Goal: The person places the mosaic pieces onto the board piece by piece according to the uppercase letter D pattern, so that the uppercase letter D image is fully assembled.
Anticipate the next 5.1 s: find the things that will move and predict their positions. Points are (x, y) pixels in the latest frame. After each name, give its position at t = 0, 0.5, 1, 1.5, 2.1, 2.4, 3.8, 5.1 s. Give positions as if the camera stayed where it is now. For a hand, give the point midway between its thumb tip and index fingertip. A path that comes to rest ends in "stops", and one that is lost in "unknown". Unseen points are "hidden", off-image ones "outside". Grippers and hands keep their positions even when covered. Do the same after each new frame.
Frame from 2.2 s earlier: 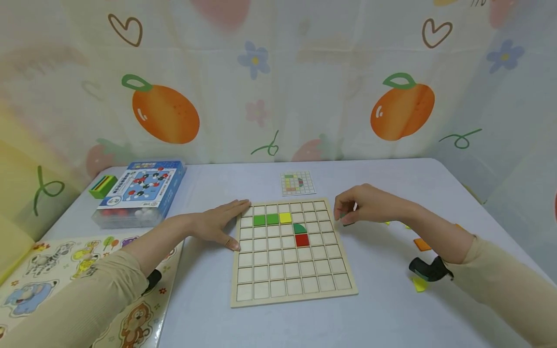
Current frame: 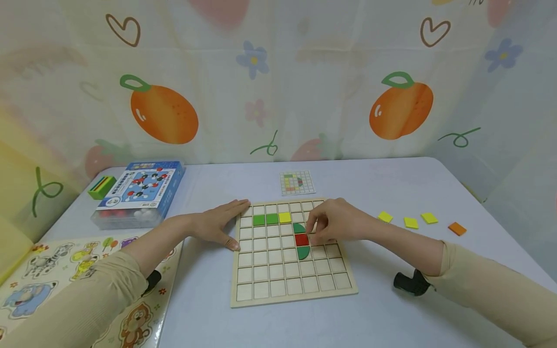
yellow quarter-circle tile: (420, 283) (420, 283) (420, 283) (421, 282) (390, 267) (373, 255) (291, 268) (290, 270)
right hand: (305, 239) (343, 224) (390, 260) (409, 278) (384, 268) (371, 258) (285, 262) (283, 261)

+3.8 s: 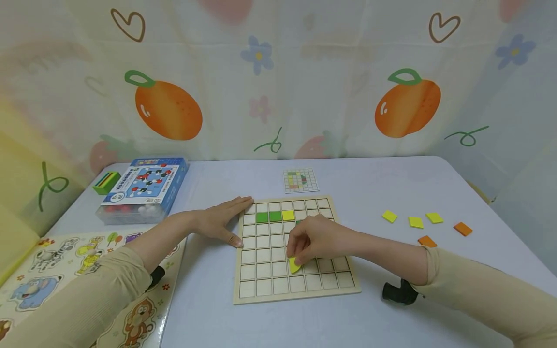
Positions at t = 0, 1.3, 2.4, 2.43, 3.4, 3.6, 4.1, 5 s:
orange square tile: (427, 242) (427, 242) (427, 242) (427, 242) (427, 242) (427, 242) (426, 242) (406, 235)
right hand: (289, 260) (286, 259) (380, 209) (383, 210) (422, 242) (422, 243) (422, 244) (402, 234)

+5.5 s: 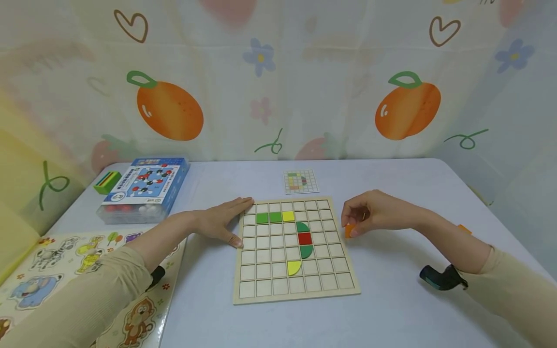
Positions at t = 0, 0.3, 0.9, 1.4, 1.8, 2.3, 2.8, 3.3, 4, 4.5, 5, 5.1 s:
orange square tile: (349, 231) (321, 232) (281, 244) (279, 266) stops
right hand: (342, 232) (313, 234) (274, 241) (271, 262) (271, 265) (271, 266) (270, 265) (281, 236) (359, 198) (420, 199) (450, 222) (453, 226)

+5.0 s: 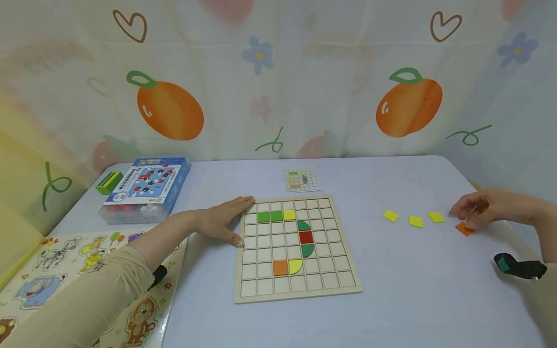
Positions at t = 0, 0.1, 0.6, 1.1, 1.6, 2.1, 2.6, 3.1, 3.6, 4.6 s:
orange square tile: (465, 229) (465, 229) (464, 229) (463, 228) (460, 227) (415, 215) (350, 214) (303, 230) (273, 251) (264, 263)
right hand: (453, 219) (455, 223) (457, 229) (459, 229) (452, 226) (412, 215) (345, 215) (297, 230) (267, 249) (258, 259)

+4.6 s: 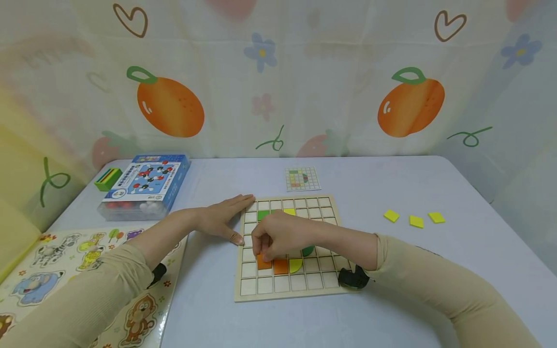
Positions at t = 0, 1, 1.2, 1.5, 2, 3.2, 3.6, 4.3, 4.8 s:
yellow square tile: (392, 216) (392, 216) (392, 216) (392, 216) (392, 216) (392, 216) (392, 216) (391, 212) (367, 209)
right hand: (258, 258) (258, 264) (259, 255) (274, 231) (329, 203) (386, 216) (385, 217) (385, 214) (359, 209)

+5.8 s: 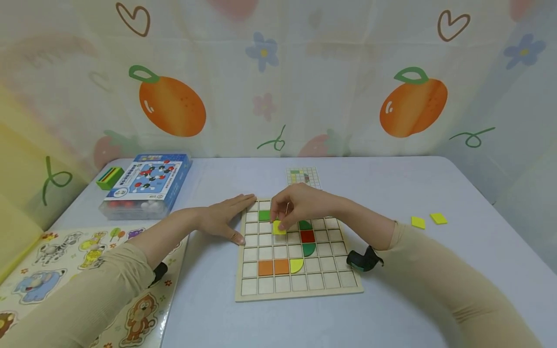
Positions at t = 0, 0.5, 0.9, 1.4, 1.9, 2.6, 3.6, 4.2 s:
yellow square tile: (279, 227) (264, 245) (264, 250) stops
right hand: (271, 226) (257, 242) (257, 246) (259, 249) (260, 247) (303, 200) (400, 209) (412, 221)

